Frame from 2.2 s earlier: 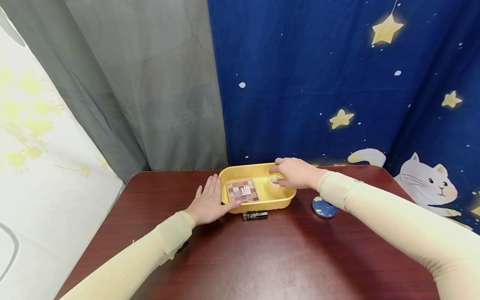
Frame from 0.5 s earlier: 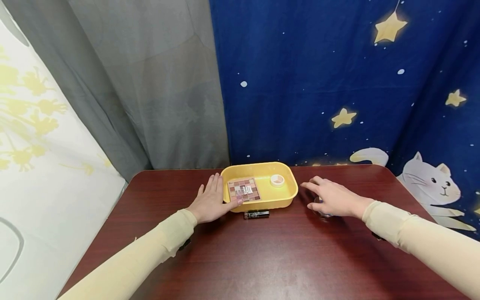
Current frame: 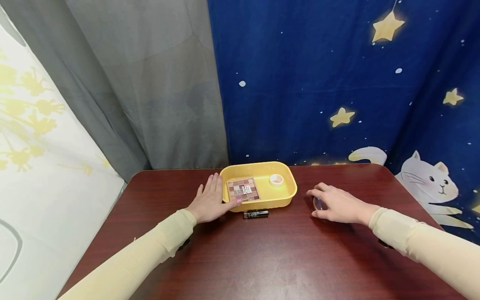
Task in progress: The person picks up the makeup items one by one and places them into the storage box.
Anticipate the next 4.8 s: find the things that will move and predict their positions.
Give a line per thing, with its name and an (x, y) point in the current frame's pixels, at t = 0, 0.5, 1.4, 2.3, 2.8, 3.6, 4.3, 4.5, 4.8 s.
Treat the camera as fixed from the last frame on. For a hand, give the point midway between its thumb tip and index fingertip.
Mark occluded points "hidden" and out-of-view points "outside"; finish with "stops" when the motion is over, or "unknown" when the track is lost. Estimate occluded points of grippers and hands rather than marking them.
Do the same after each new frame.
round blue compact case: (322, 204) (321, 206) (321, 206) (318, 193) (314, 184) (300, 175) (285, 169) (280, 170) (275, 174)
right hand: (306, 205) (312, 207) (312, 206) (309, 194) (305, 185) (290, 177) (276, 173) (270, 174) (267, 178)

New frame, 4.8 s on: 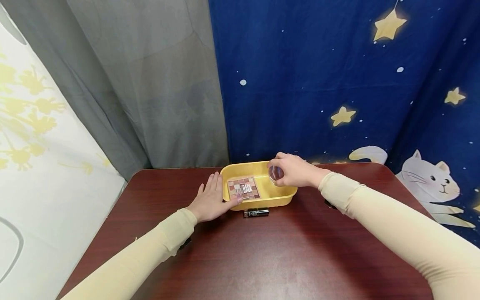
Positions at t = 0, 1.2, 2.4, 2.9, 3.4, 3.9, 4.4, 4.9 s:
round blue compact case: (276, 172) (272, 185) (270, 189) (272, 190) (274, 189) stops
right hand: (268, 177) (268, 191) (269, 193) (269, 193) (265, 190) (261, 187) (260, 190) (255, 208)

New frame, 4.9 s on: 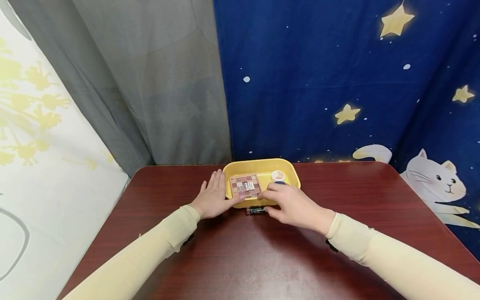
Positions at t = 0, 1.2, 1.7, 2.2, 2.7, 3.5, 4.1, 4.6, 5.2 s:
black lipstick tube: (258, 210) (257, 210) (258, 211) (260, 216) (265, 212) (273, 186) (269, 180) (264, 178) (263, 178)
right hand: (257, 206) (259, 214) (259, 216) (260, 219) (263, 213) (269, 189) (265, 179) (259, 178) (258, 178)

